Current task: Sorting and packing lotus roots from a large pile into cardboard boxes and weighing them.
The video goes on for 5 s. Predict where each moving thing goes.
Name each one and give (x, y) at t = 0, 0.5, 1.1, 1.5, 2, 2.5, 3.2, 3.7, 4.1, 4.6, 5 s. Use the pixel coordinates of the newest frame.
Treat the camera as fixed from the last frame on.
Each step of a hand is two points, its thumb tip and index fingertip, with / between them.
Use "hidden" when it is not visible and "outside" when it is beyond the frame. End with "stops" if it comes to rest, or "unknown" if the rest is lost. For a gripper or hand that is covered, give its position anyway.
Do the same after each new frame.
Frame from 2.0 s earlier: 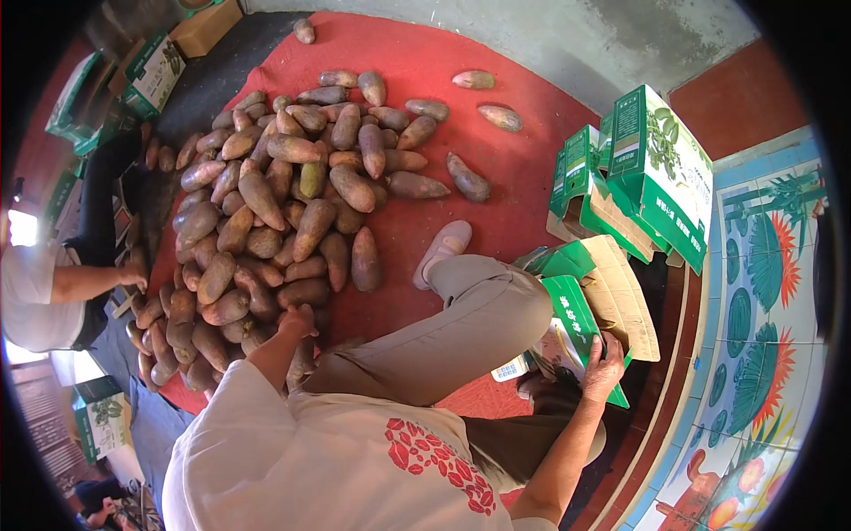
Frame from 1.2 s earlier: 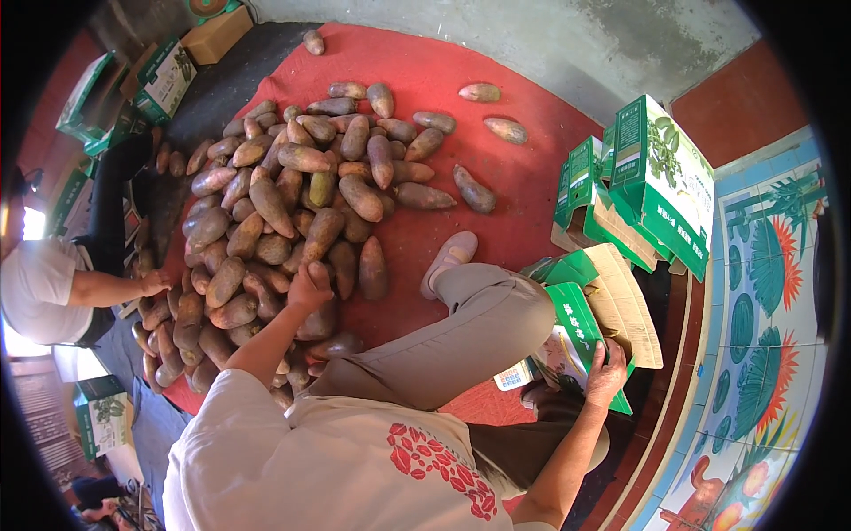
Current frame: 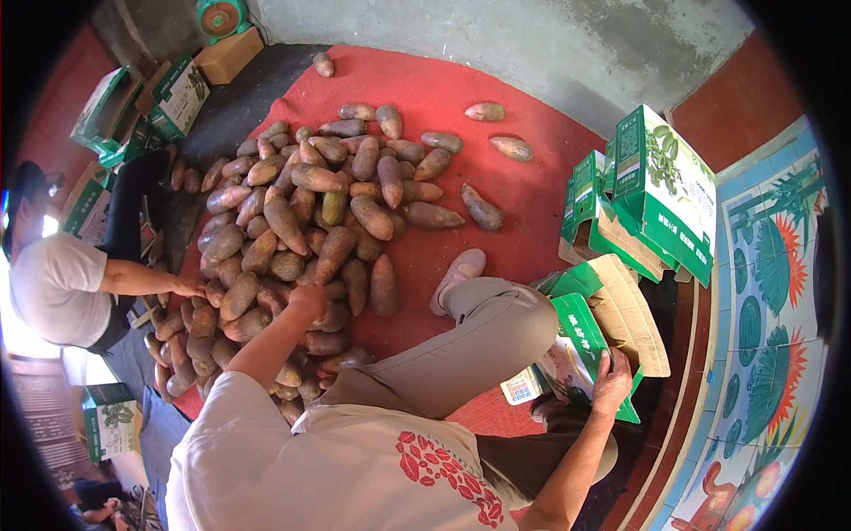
green and white cardboard box: (596, 332) (597, 331) (598, 337) (598, 338) (602, 344) (612, 344) (604, 341) (599, 343) (599, 342) stops
plump brown lotus root: (331, 316) (338, 321) (354, 330) (521, 284) (642, 329) hidden hidden hidden hidden hidden hidden
left hand: (323, 319)/(318, 293) (323, 322)/(322, 304) (334, 322)/(321, 299) (421, 249)/(406, 214) (606, 324)/(611, 281) (598, 340)/(603, 328) (599, 339)/(600, 331) (624, 329)/(625, 323) (551, 275)/(553, 261) (325, 343)/(322, 316) (343, 334)/(337, 312)
right hand: (609, 352)/(615, 350) (602, 366)/(615, 358) (593, 374)/(603, 369) (593, 367)/(600, 367) (596, 364)/(598, 367) (599, 363)/(599, 367) (604, 368)/(605, 365) stops

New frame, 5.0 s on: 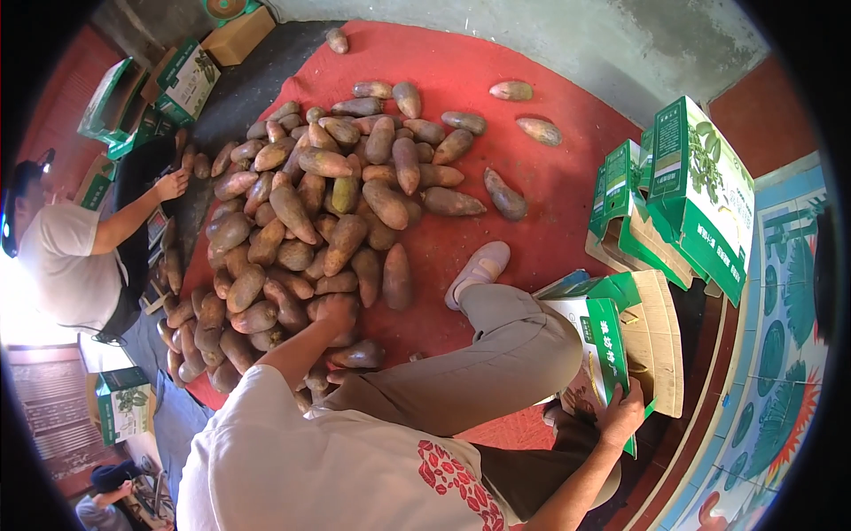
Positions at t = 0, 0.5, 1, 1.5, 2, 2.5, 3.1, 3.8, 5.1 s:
long orange-brown lotus root: (344, 243) (344, 243) (344, 243) (344, 243) (344, 243) hidden hidden (347, 267) (649, 341)
left hand: (354, 325)/(350, 301) (374, 217)/(359, 180) (373, 294)/(375, 260) (354, 225)/(336, 189) (369, 272)/(370, 238) (366, 247)/(373, 218) (359, 245)/(366, 228) (347, 295)/(352, 259) (638, 360)/(649, 311)

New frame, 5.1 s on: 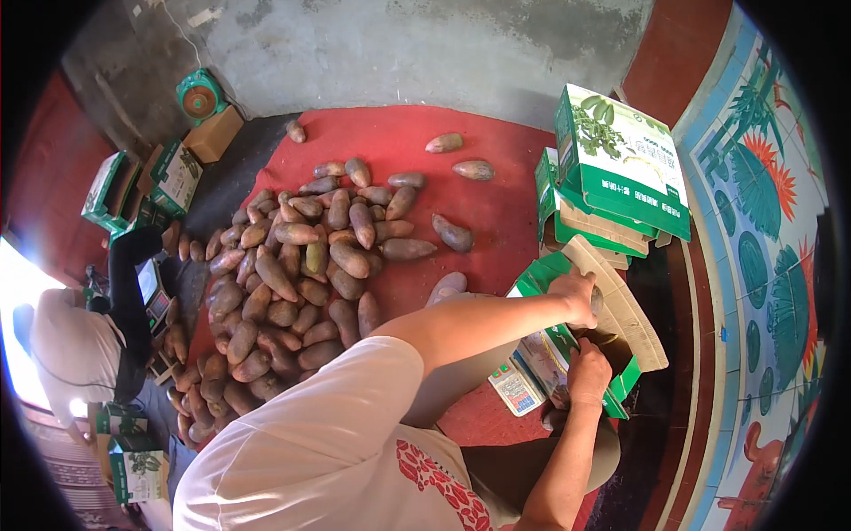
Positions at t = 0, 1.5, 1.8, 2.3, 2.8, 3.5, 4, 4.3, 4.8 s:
green and white cardboard box: (585, 332) (571, 318) (566, 322) stops
left hand: (595, 324)/(591, 278) (362, 346)/(361, 339) (365, 357)/(364, 349) (370, 347)/(370, 335) (365, 337)/(364, 319) (363, 342)/(356, 315) (368, 345)/(362, 320) (362, 350)/(356, 329) (370, 397)/(376, 385)
right hand: (576, 352)/(583, 348) (563, 323)/(562, 309) (366, 382)/(356, 371) (314, 360)/(336, 349) (381, 427)/(390, 366) (345, 383)/(344, 379) (500, 352)/(497, 329) (591, 345)/(599, 322) (582, 359)/(591, 336)

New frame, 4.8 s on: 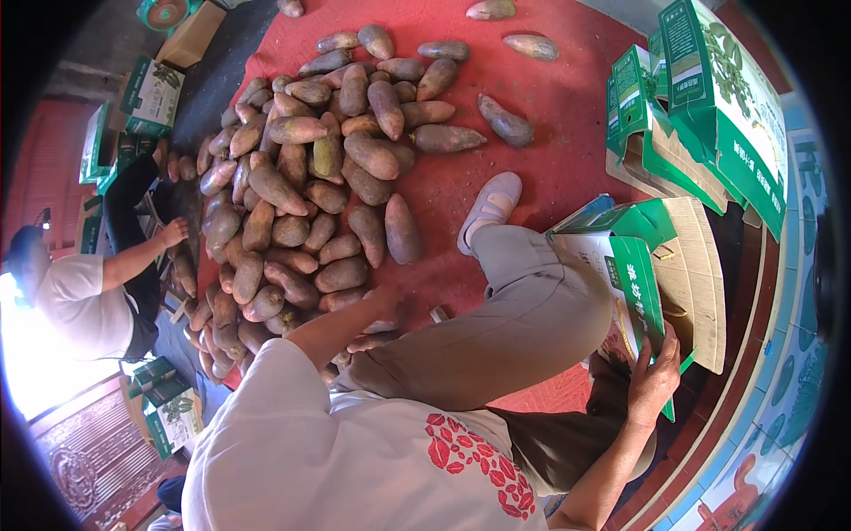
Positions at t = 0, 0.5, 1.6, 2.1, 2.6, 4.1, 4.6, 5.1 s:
thick tan lotus root: (371, 155) (371, 155) (371, 155) (371, 155) (371, 155) (364, 151) (355, 182) (471, 148)
dark reddish lotus root: (382, 323) hidden (337, 273) (327, 228) stops
left hand: (400, 318)/(405, 301) (391, 336)/(406, 314) (372, 304)/(375, 270) (323, 226)/(301, 217) (312, 223)/(297, 232) (396, 164)/(349, 154) (346, 184)/(350, 181) (428, 153)/(459, 135)
right hand: (653, 342)/(670, 320) (652, 345)/(668, 325) (655, 337)/(669, 323) (655, 335)/(670, 321) (656, 334)/(669, 322) (658, 339)/(670, 330) (659, 331)/(672, 320) (646, 331)/(654, 328)

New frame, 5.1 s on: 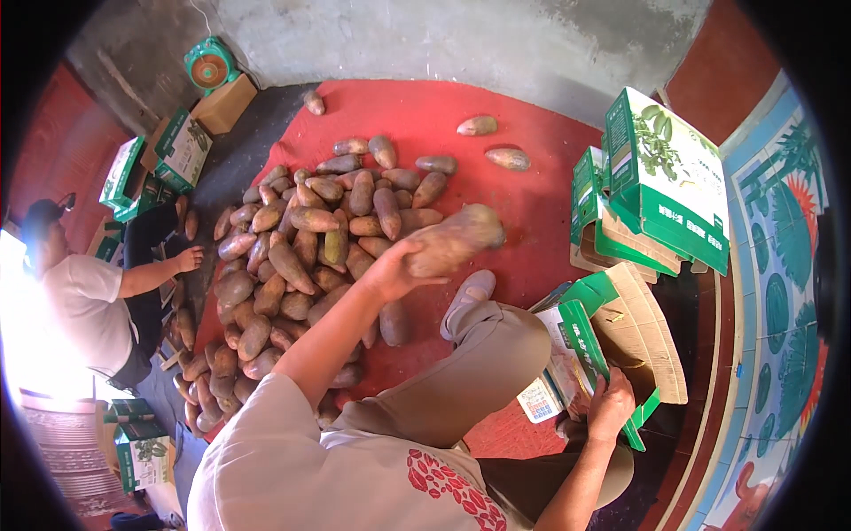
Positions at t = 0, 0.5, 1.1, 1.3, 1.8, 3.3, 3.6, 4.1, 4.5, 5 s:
green and white cardboard box: (606, 345) (608, 358) (610, 360) (610, 357) (607, 353) (597, 333) (581, 315) stops
thick tan lotus root: (452, 242) (607, 286) hidden hidden hidden hidden hidden hidden hidden hidden
left hand: (423, 244)/(445, 234) (595, 286)/(605, 263) (592, 355)/(592, 346) (587, 356)/(588, 351) (611, 347)/(613, 343) (340, 329)/(332, 294) (339, 331)/(330, 295) (339, 332)/(330, 297) (339, 330)/(330, 295) (289, 257)/(266, 238)
right hand: (604, 379)/(611, 374) (588, 385)/(588, 381) (587, 389)/(586, 389) (593, 387)/(591, 389) (597, 383)/(601, 380) (598, 355)/(613, 339) (597, 334)/(614, 319) (506, 324)/(511, 288) (501, 314)/(509, 286) (501, 319)/(512, 292)

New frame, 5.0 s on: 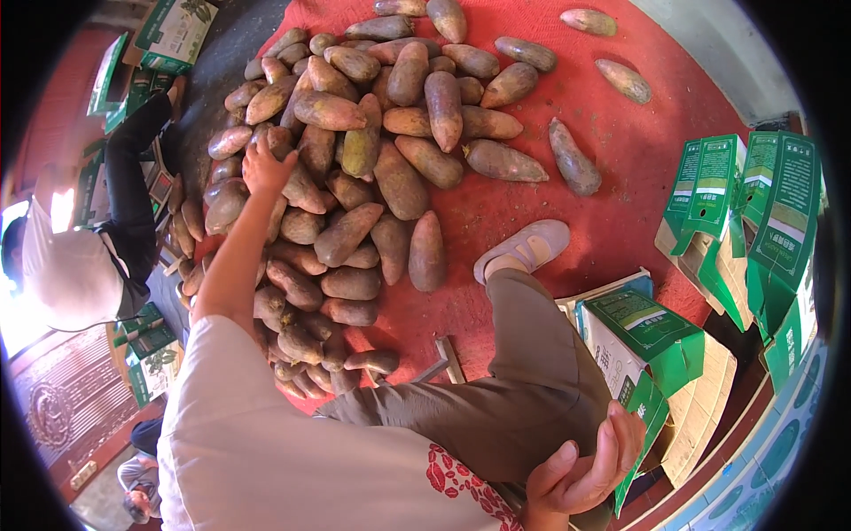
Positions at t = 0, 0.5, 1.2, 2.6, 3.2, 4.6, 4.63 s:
green and white cardboard box: (652, 372) (652, 372) (652, 372) (657, 404) (659, 408) (650, 387) (650, 388)
tapered brown lotus root: (298, 186) (310, 196) (321, 205) (549, 267) (680, 445) hidden hidden
left hand: (296, 157)/(265, 133) (315, 180)/(279, 158) (325, 227)/(321, 187) (524, 283)/(503, 197) (656, 445)/(699, 413) (390, 261)/(395, 224) (394, 266)/(402, 228)
right hand: (576, 448)/(611, 421) (578, 446)/(611, 420) (585, 437)/(615, 414) (641, 459)/(664, 451) (622, 441)/(638, 435) (634, 443)/(644, 438) (634, 444)/(645, 439)

